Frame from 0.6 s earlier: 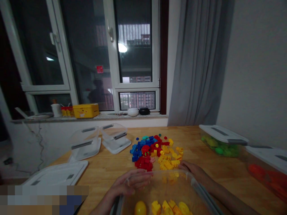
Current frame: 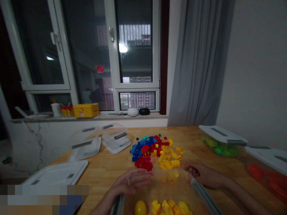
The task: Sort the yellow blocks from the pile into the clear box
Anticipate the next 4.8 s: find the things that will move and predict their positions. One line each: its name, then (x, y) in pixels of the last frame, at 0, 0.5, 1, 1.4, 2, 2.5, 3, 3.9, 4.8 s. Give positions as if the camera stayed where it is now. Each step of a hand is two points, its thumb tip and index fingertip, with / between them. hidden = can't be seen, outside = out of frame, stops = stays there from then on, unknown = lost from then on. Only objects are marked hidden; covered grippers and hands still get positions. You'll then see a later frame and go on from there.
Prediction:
small yellow block: hidden hidden hidden (187, 162) (178, 171) hidden hidden hidden hidden
left hand: (132, 191)/(143, 172) (129, 195)/(143, 172) (131, 196)/(143, 172) (130, 197)/(143, 172) (130, 194)/(143, 172) (132, 193)/(143, 172) (130, 194)/(143, 172) stops
right hand: (191, 183)/(186, 175) (192, 178)/(185, 171) (198, 174)/(192, 173) (186, 164)/(184, 163) (178, 171)/(176, 170) (178, 169)/(175, 166) (182, 170)/(180, 164) (185, 175)/(180, 166) (187, 174)/(185, 174)

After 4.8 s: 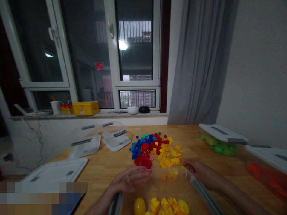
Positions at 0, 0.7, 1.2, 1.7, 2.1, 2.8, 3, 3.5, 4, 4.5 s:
yellow studded brick: (184, 167) (186, 163) (184, 161) (179, 174) (185, 206) (185, 206) (185, 206) (185, 206) (185, 206) hidden
yellow studded brick: hidden hidden hidden hidden hidden (183, 167) (182, 167) (183, 161) (180, 156) (182, 175)
left hand: (127, 192)/(143, 169) (127, 197)/(146, 174) stops
right hand: (186, 172)/(184, 172) (187, 165)/(183, 160) (186, 159)/(180, 158) (183, 172)/(175, 170) (182, 155)/(178, 157) (183, 170)/(186, 170) (183, 169)/(185, 170) (183, 164)/(182, 162) (180, 158)/(179, 157) (184, 175)/(176, 172)

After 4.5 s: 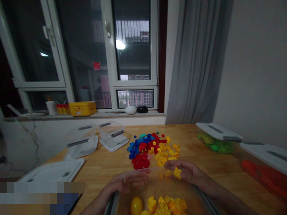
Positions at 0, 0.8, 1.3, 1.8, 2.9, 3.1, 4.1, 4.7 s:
yellow studded brick: (178, 173) (173, 196) stops
left hand: (124, 196)/(143, 175) (124, 195)/(143, 175) (124, 195)/(143, 175) (124, 196)/(143, 174) (125, 196)/(143, 175) (126, 194)/(144, 175) (124, 196)/(143, 175) (127, 191)/(144, 175)
right hand: (179, 173)/(172, 171) (177, 168)/(170, 166) (183, 159)/(182, 150) (181, 160)/(178, 152) (180, 159)/(179, 151) (179, 159)/(178, 151) (180, 159)/(178, 152) (182, 159)/(178, 155)

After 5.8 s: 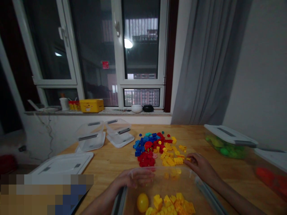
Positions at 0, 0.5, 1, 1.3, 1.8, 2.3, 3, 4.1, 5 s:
yellow stepped block: (188, 159) (186, 151) (183, 175) (183, 175) (183, 176) (183, 174) (181, 197) hidden hidden
left hand: (131, 191)/(150, 173) (131, 191)/(149, 173) (133, 189)/(150, 172) (131, 192)/(149, 173) (132, 191)/(150, 172) (133, 189)/(149, 172) (132, 188)/(150, 173) (134, 186)/(150, 173) (135, 190)/(152, 173)
right hand: (185, 160)/(186, 159) (187, 152)/(186, 151) (183, 172)/(178, 173) (184, 174)/(180, 172) (184, 173)/(180, 172) (183, 171)/(178, 170) (188, 157)/(186, 158) (183, 148)/(183, 147) (189, 153)/(184, 153)

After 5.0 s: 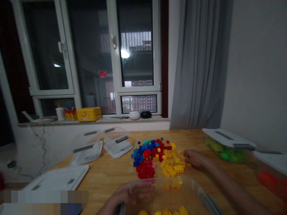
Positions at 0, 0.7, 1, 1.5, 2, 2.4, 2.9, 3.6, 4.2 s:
small yellow brick: (185, 156) (180, 151) (174, 152) (178, 173) (180, 184) hidden hidden hidden hidden
right hand: (189, 160)/(185, 160) (181, 151)/(180, 151) (173, 152)/(172, 152) (177, 177)/(175, 166) (179, 189)/(179, 180) (178, 189)/(180, 181) (174, 150)/(176, 154) (186, 156)/(185, 157) (187, 159)/(184, 157)

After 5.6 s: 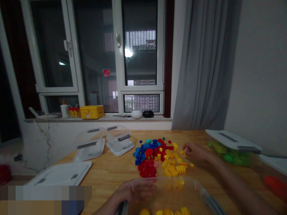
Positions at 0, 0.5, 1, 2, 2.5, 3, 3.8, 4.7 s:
little yellow block: (184, 150) (176, 146) (172, 154) hidden hidden hidden hidden hidden
tiny yellow piece: (192, 165) (192, 165) (192, 165) (192, 165) (192, 165) (192, 165) (191, 158) hidden
right hand: (189, 153)/(183, 151) (178, 148)/(174, 146) (174, 155)/(170, 152) (176, 146)/(174, 146) (183, 147)/(182, 148) (186, 155)/(181, 145) (197, 168)/(189, 164) unknown

